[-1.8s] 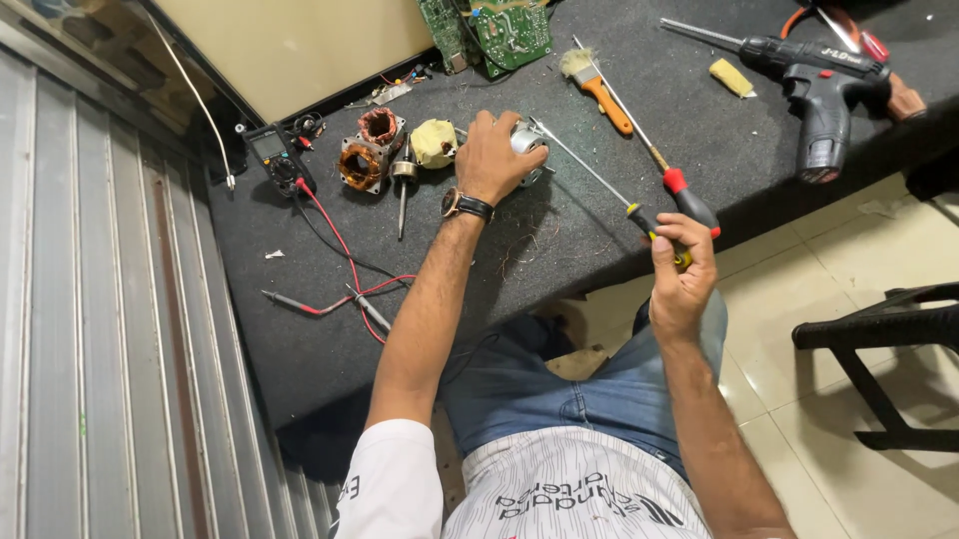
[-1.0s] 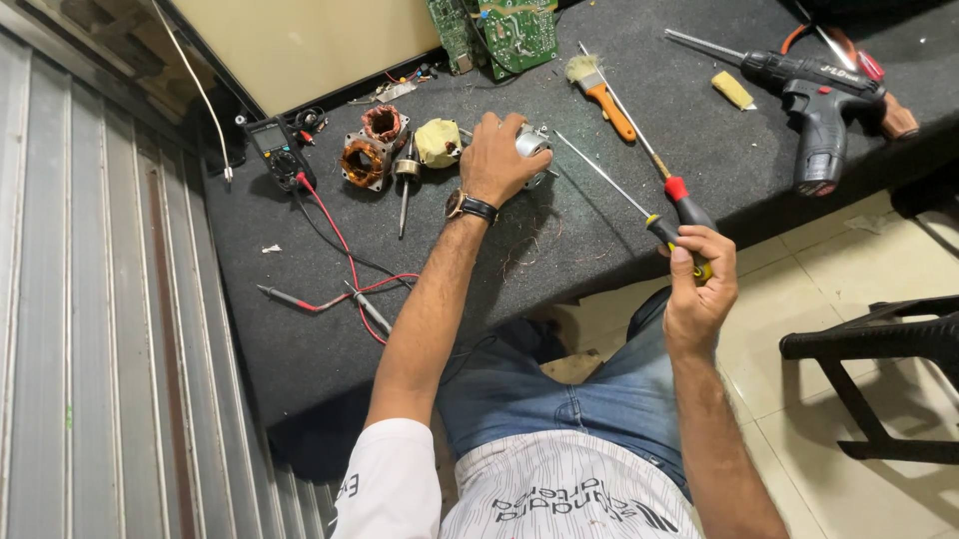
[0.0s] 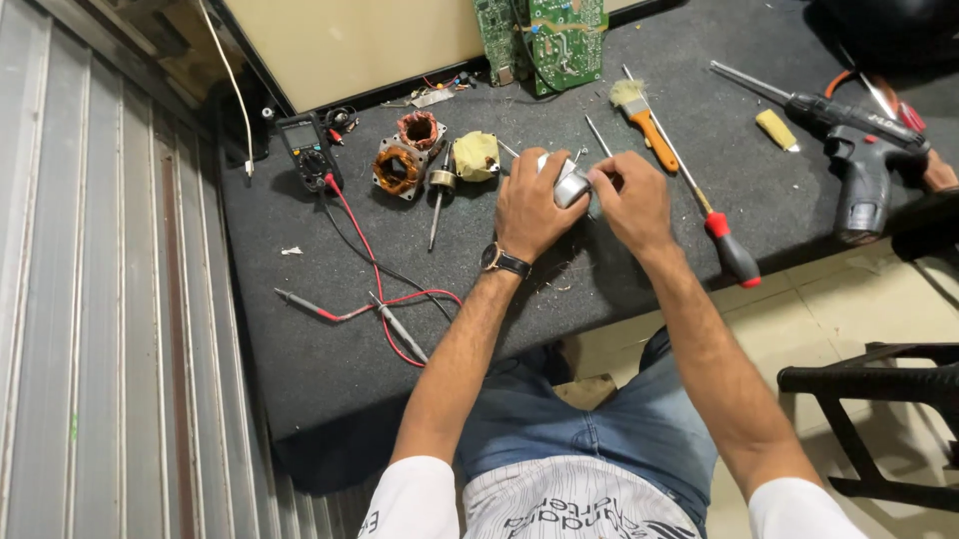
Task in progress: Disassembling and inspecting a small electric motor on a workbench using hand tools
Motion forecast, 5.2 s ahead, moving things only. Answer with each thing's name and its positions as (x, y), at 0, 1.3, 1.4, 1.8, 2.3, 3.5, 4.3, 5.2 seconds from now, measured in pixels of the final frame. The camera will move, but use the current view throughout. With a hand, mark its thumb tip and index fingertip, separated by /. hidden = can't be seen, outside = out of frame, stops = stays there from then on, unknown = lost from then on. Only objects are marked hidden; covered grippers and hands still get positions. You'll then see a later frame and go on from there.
electric motor body with shaft: (554, 177) (554, 199) (554, 201) (552, 203) (552, 205) (535, 224) (534, 222) (536, 213)
silver motor end cap: (572, 187) (581, 209) (582, 211) (580, 214) (580, 214) (571, 228) stops
left hand: (593, 195)/(567, 155) (555, 240)/(564, 182) (553, 241)/(568, 178) (556, 250)/(557, 165) (555, 247)/(549, 169) (547, 235)/(513, 205) (540, 234)/(510, 203) (558, 233)/(538, 185)
right hand: (591, 174)/(595, 172) (557, 228)/(584, 178) (559, 231)/(586, 178) (561, 235)/(589, 181) (562, 237)/(584, 181) (563, 242)/(567, 198) stops

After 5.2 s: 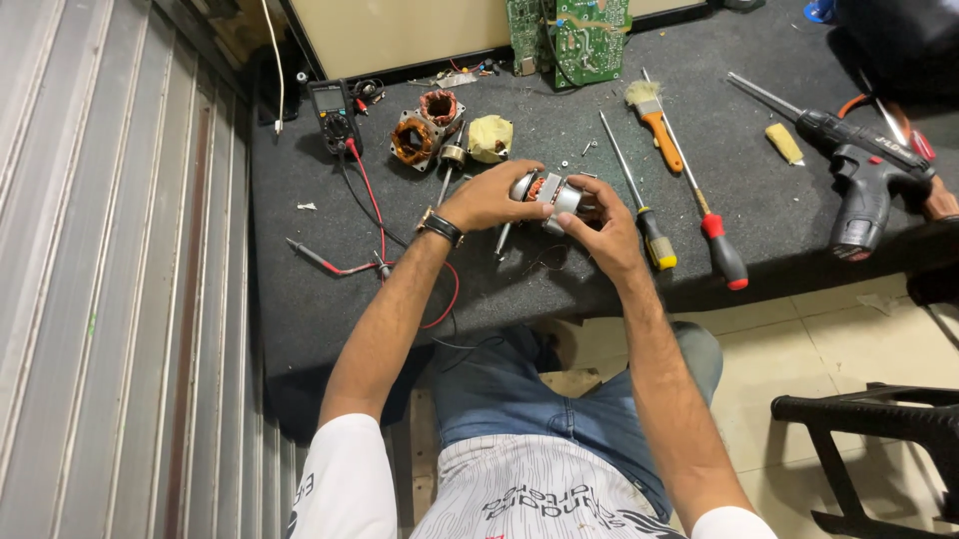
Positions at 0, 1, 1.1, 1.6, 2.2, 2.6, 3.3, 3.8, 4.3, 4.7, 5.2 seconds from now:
electric motor body with shaft: (536, 192) (517, 196) (514, 197) (510, 205) (446, 205) (321, 236) (317, 303) (322, 285) (331, 243) (322, 240) (322, 240)
silver motor end cap: (566, 205) (614, 192) (606, 192) (599, 198) (593, 197) (593, 199) (589, 200) (584, 201) (588, 204) (593, 196) (508, 182)
left hand: (554, 210)/(543, 167) (519, 199)/(520, 168) (518, 204)/(519, 168) (507, 212)/(513, 171) (430, 209)/(431, 172) (315, 235)/(305, 207) (315, 278)/(316, 275) (319, 246)/(312, 275) (313, 204)/(317, 219) (297, 223)/(271, 215) (481, 194)/(471, 167)
right hand: (557, 217)/(572, 176) (587, 210)/(634, 168) (581, 213)/(628, 165) (574, 217)/(620, 167) (574, 217)/(610, 171) (572, 216)/(608, 172) (568, 218)/(601, 175) (563, 221)/(595, 174) (568, 223)/(599, 176) (574, 218)/(618, 165) (523, 201)/(502, 141)

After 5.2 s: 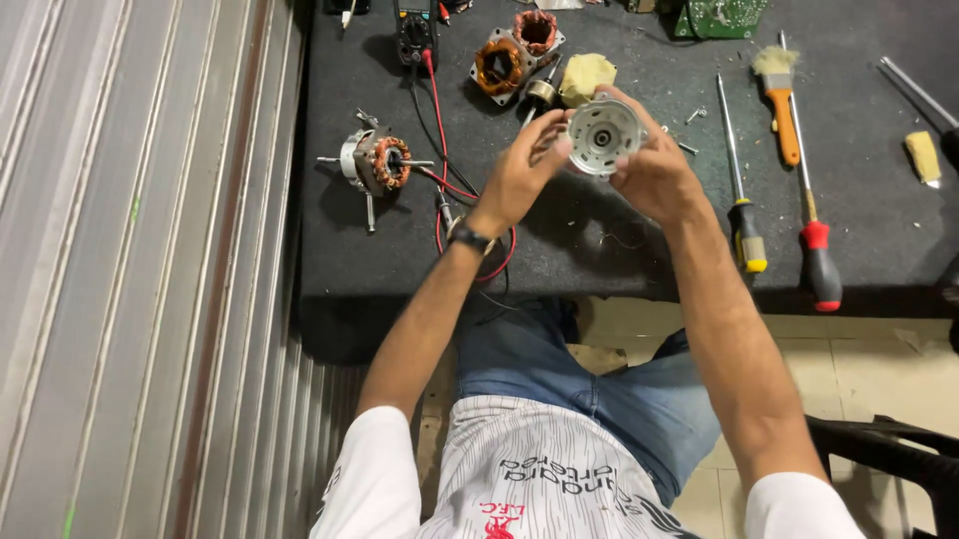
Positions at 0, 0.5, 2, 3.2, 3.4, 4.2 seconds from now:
silver motor end cap: (602, 136) (598, 142) (578, 153) (587, 146) (587, 133) (406, 211)
left hand: (573, 144)/(563, 110) (577, 139)/(571, 110) (559, 134)/(570, 109) (601, 185)/(593, 112) (591, 162)/(588, 129) (428, 239)/(414, 210)
right hand: (616, 161)/(607, 85) (630, 111)/(593, 101) (602, 138)/(583, 119) (613, 131)/(601, 106) (622, 129)/(602, 110) (606, 134)/(587, 120)

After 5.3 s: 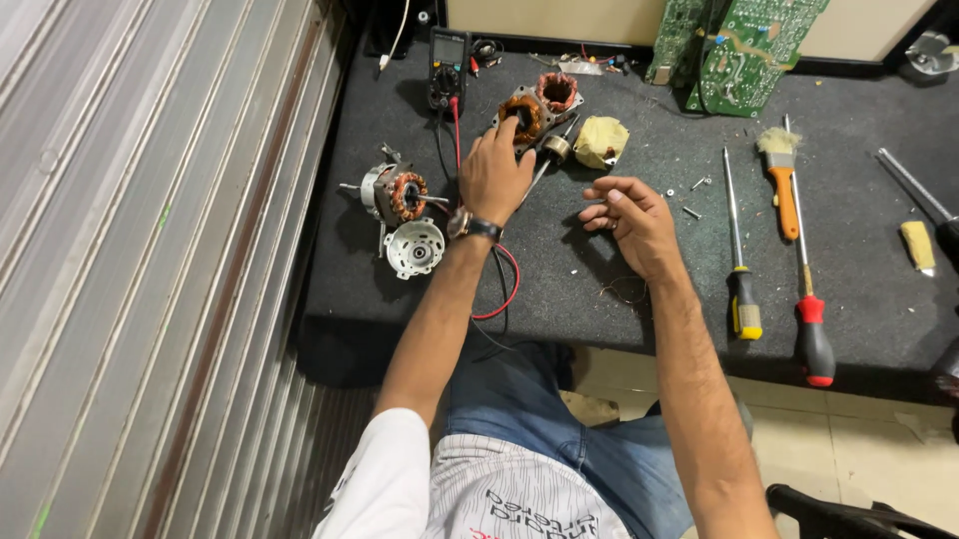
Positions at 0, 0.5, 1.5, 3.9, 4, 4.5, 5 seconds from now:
stator with amber copper windings: (520, 118) (520, 114) (589, 168) (556, 170) (555, 169) (554, 175) (555, 178)
red-handled cutting pliers: hidden hidden outside (940, 168) (824, 174) (643, 209) (625, 214)
left hand: (532, 153)/(516, 124) (532, 129)/(521, 124) (586, 168)/(579, 176) (540, 146)/(546, 182) (536, 149)/(545, 175) (535, 152)/(558, 182) (542, 143)/(565, 175)
right hand: (611, 194)/(598, 181) (611, 191)/(597, 180) (601, 194)/(596, 177) (935, 210)/(932, 203) (830, 222)/(828, 212) (626, 239)/(641, 224) (565, 190)/(563, 181)

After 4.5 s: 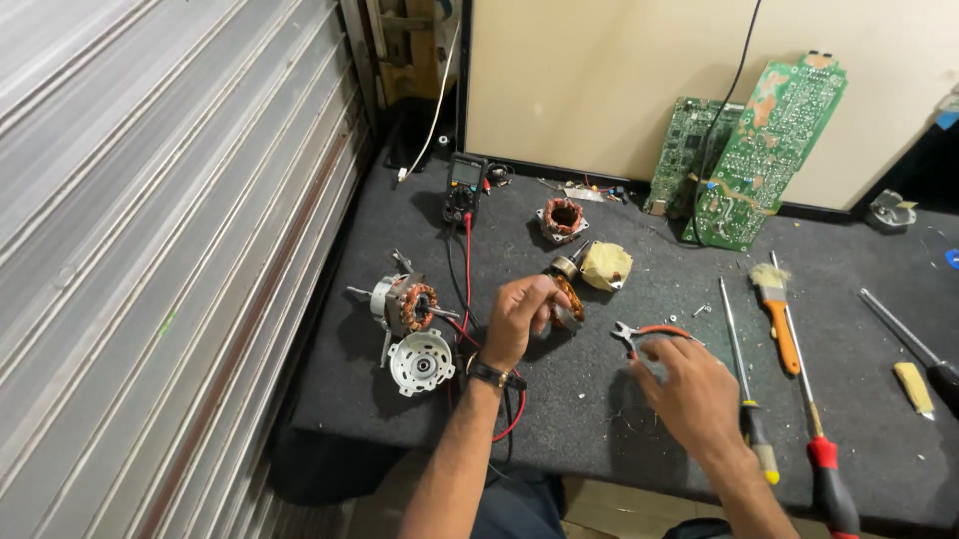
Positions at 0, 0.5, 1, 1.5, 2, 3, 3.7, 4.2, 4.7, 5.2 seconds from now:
stator with amber copper windings: (563, 302) (564, 304) (589, 298) (591, 302) (603, 311) (607, 315) (592, 301) (595, 299) stops
red-handled cutting pliers: (647, 338) (619, 339) stops
left hand: (545, 280)/(565, 307) (554, 274)/(575, 304) (591, 302)/(586, 318) (580, 295)/(580, 307) (600, 303)/(598, 312) (603, 306)/(601, 316) (582, 291)/(587, 302) (592, 299)/(589, 306) (595, 302)/(592, 306) (598, 306)/(593, 309)
right hand: (629, 364)/(643, 349) (571, 313)/(570, 305) (601, 307)/(591, 309) (601, 309)/(597, 304) (637, 313)/(628, 316) (641, 328)/(633, 328) (640, 377)/(654, 349) (617, 330)/(621, 332) (607, 310)/(608, 306) (632, 308)/(630, 311)

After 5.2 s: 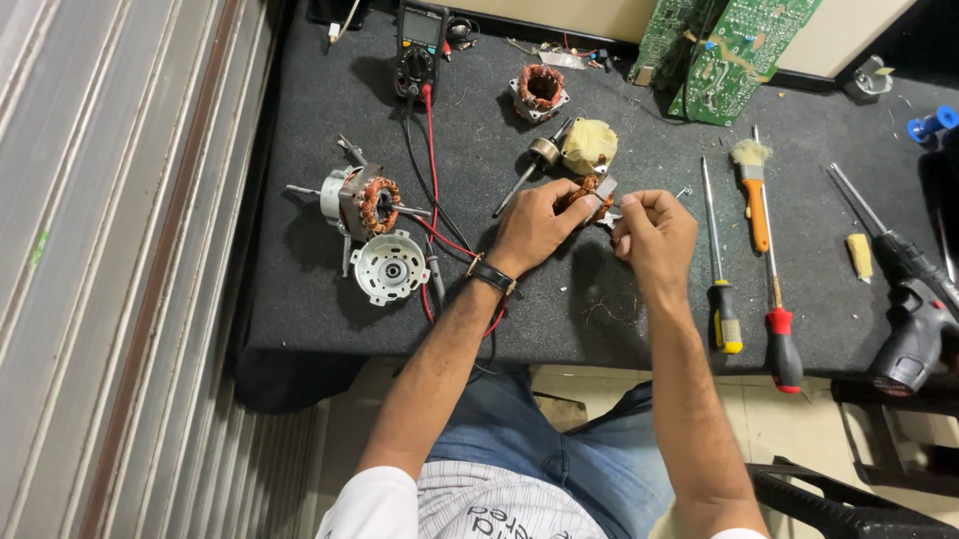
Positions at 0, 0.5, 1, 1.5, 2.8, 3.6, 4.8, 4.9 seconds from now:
stator with amber copper windings: (596, 196) (597, 198) (598, 200) (600, 203) (603, 213) stops
left hand: (597, 198)/(587, 201) (596, 200)/(590, 202) (596, 201)/(590, 205) (601, 209)/(592, 210) (600, 214)/(595, 212) (602, 222)/(597, 218) (602, 214)/(594, 216) (600, 212)/(592, 216)
right hand: (630, 198)/(626, 201) (620, 217)/(630, 189) (608, 214)/(613, 207) (626, 213)/(620, 215) (628, 225)/(628, 227) (619, 228)/(618, 239) (619, 229)/(619, 239) (625, 218)/(627, 225)

